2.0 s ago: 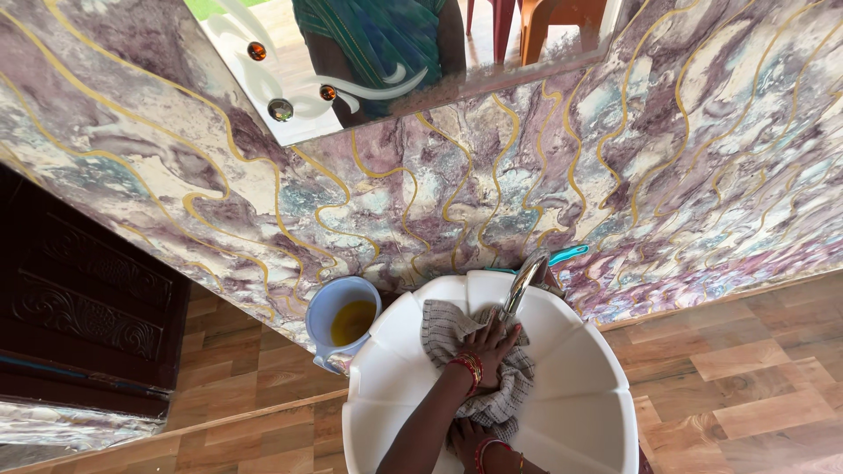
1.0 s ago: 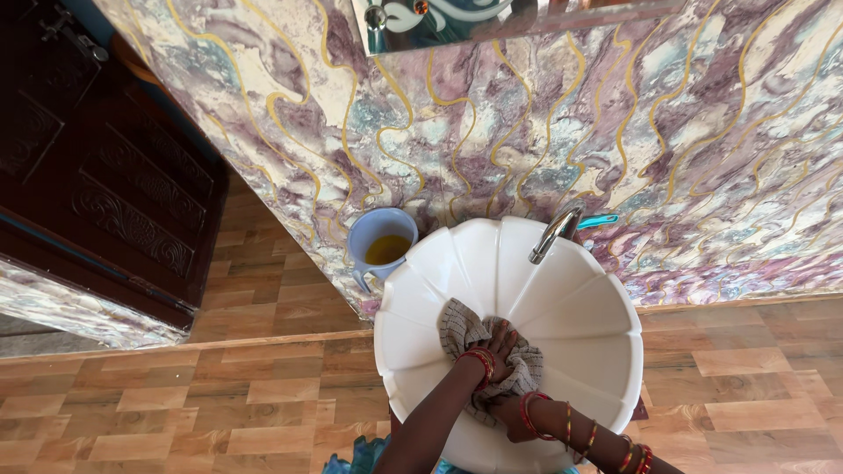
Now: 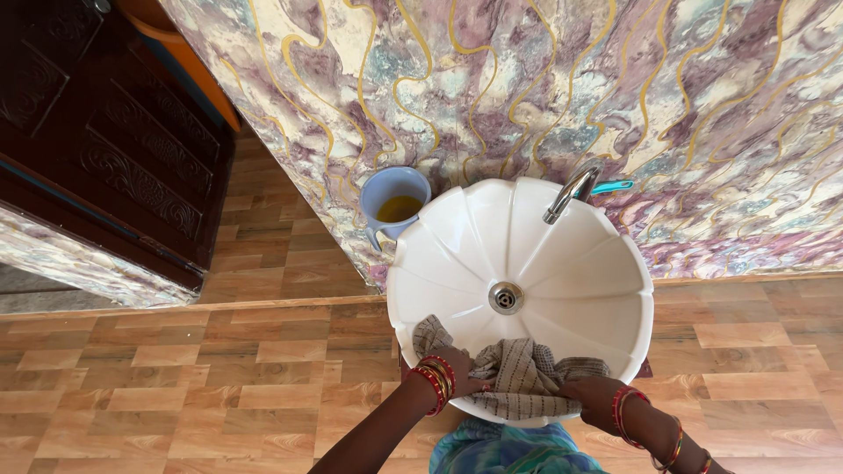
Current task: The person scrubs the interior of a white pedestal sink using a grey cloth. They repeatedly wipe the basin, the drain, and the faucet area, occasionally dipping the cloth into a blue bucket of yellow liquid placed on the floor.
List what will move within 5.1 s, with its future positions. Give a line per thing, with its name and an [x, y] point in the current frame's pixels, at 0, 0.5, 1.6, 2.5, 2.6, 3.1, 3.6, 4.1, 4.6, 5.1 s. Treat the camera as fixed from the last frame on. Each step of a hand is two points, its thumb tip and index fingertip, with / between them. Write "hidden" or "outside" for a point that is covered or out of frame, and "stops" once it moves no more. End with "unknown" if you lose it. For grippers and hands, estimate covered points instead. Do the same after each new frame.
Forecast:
grey checked cloth: [514, 373] [494, 372] [566, 364] [588, 333] [585, 330] [591, 338] [575, 344] [591, 323] [594, 304] [589, 313]
left hand: [488, 388]/[458, 375] [479, 393]/[468, 355] [586, 438]/[559, 361] [642, 381]/[597, 323] [645, 379]/[608, 320] [637, 388]/[589, 338] [618, 389]/[577, 336] [641, 354]/[597, 300] [666, 337]/[617, 278] [654, 364]/[605, 307]
right hand: [584, 410]/[559, 398] [515, 390]/[496, 355] [612, 360]/[588, 345] [617, 329]/[607, 311] [619, 327]/[609, 308] [618, 334]/[609, 316] [604, 340]/[597, 313] [615, 318]/[620, 283] [624, 287]/[614, 258] [625, 309]/[619, 279]

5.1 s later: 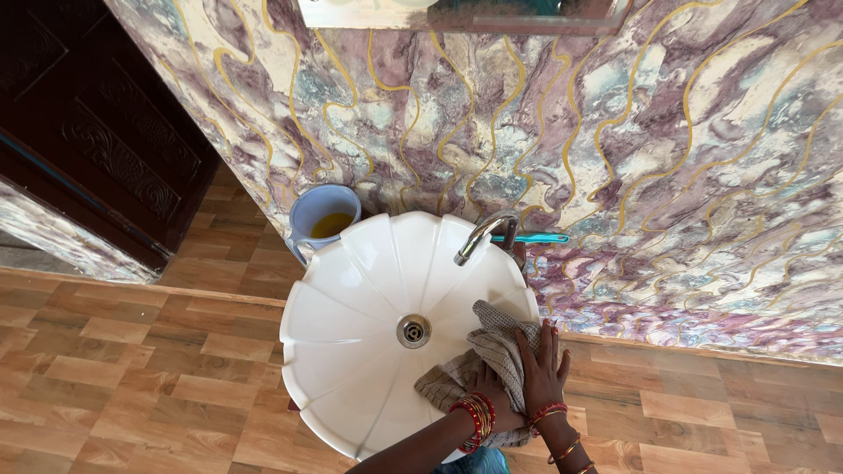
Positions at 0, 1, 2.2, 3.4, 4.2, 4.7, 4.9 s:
grey checked cloth: [487, 358] [486, 328] [476, 298] [435, 364] [448, 399] [453, 379] [453, 363]
left hand: [536, 426]/[510, 357] [540, 362]/[508, 316] [493, 332]/[476, 304] [439, 393]/[426, 345] [471, 439]/[467, 399] [472, 422]/[483, 398] [474, 403]/[477, 367]
right hand: [522, 362]/[521, 330] [519, 308]/[528, 275] [498, 269]/[502, 243] [467, 377]/[461, 347] [483, 433]/[474, 390] [481, 395]/[485, 353] [488, 388]/[480, 347]

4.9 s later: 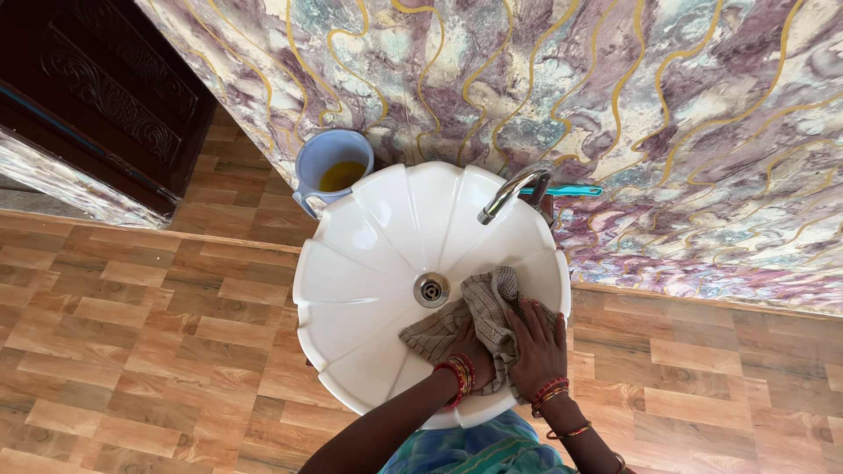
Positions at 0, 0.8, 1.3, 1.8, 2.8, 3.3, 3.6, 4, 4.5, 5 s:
grey checked cloth: [479, 323] [527, 276] [543, 256] [525, 246] [483, 292] [468, 336] [461, 348] [454, 350] [434, 317] [430, 287]
left hand: [499, 361]/[502, 325] [550, 310]/[553, 284] [555, 286]/[558, 265] [537, 261]/[538, 235] [494, 321]/[476, 280] [471, 364]/[461, 323] [475, 380]/[457, 343] [463, 386]/[449, 352] [443, 353]/[433, 318] [437, 317]/[431, 284]
right hand: [517, 351]/[511, 310] [536, 344]/[520, 300] [534, 323]/[522, 274] [529, 318]/[512, 272] [503, 338]/[485, 310] [508, 366]/[486, 355] [511, 382]/[481, 364] [501, 396]/[464, 363] [473, 369]/[448, 338] [457, 328]/[444, 301]

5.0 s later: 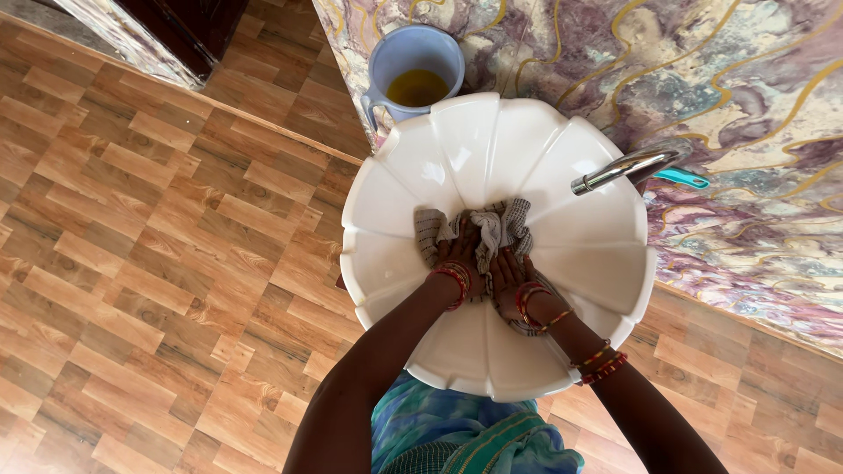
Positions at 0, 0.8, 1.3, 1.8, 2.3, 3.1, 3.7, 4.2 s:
grey checked cloth: [483, 244] [474, 284] [443, 299] [421, 295] [404, 270] [413, 236] [419, 228] [426, 249]
left hand: [484, 278]/[484, 240] [464, 327]/[464, 286] [433, 346]/[426, 304] [412, 333]/[399, 283] [396, 294]/[336, 246] [392, 241]/[359, 195] [402, 228]/[342, 165] [409, 285]/[376, 226]
right hand: [504, 295]/[495, 262] [492, 348]/[477, 306] [460, 369]/[448, 335] [441, 365]/[416, 313] [417, 330]/[406, 278] [419, 299]/[403, 247] [437, 294]/[420, 248] [464, 333]/[439, 283]

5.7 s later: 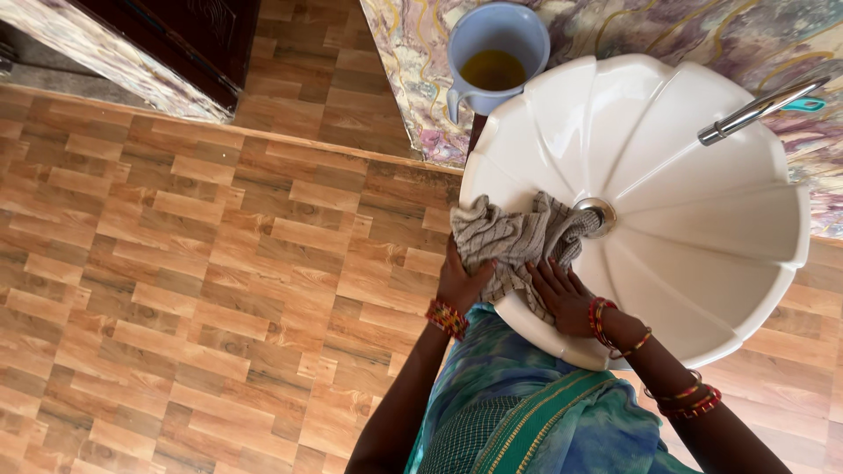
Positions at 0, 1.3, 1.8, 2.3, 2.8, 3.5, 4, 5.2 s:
grey checked cloth: [516, 241] [522, 223] [523, 197] [540, 196] [545, 218] [550, 265] [556, 290] [648, 265]
left hand: [494, 262]/[454, 229] [478, 182]/[487, 138] [515, 180]/[518, 129] [525, 184]/[541, 138] [537, 224]/[538, 184] [535, 276]/[542, 242] [564, 312]/[554, 242] [635, 297]/[690, 254]
right hand: [559, 312]/[529, 268] [558, 274]/[539, 222] [550, 272]/[537, 222] [545, 267]/[540, 219] [552, 281]/[550, 243] [551, 339]/[551, 298] [669, 342]/[650, 288] [692, 342]/[720, 274]

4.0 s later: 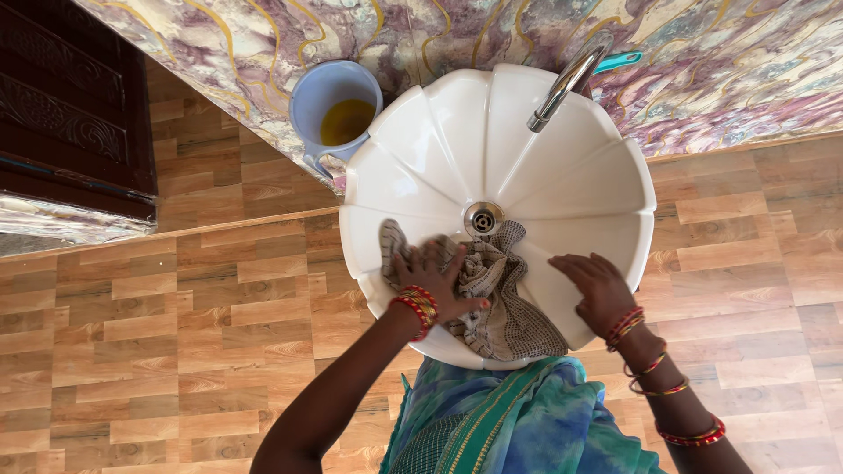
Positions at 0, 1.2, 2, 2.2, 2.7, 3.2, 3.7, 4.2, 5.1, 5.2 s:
grey checked cloth: [477, 287] [552, 236] [432, 224] [435, 217] [510, 184] [558, 242] [546, 273] [561, 268] [557, 120] [556, 124]
left hand: [487, 305]/[463, 244] [553, 267]/[580, 215] [428, 246]/[420, 188] [426, 226]/[413, 168] [514, 203]/[491, 144] [580, 273]/[570, 208] [557, 289]/[546, 245] [541, 256]/[549, 232] [571, 103]/[552, 71] [567, 101]/[547, 80]
right hand: [586, 300]/[551, 258] [598, 294]/[591, 229] [599, 303]/[572, 251] [597, 307]/[564, 262] [607, 303]/[580, 247] [601, 300]/[584, 240] [598, 291]/[570, 262] [617, 268]/[590, 221] [563, 88]/[561, 77] [559, 94]/[557, 85]

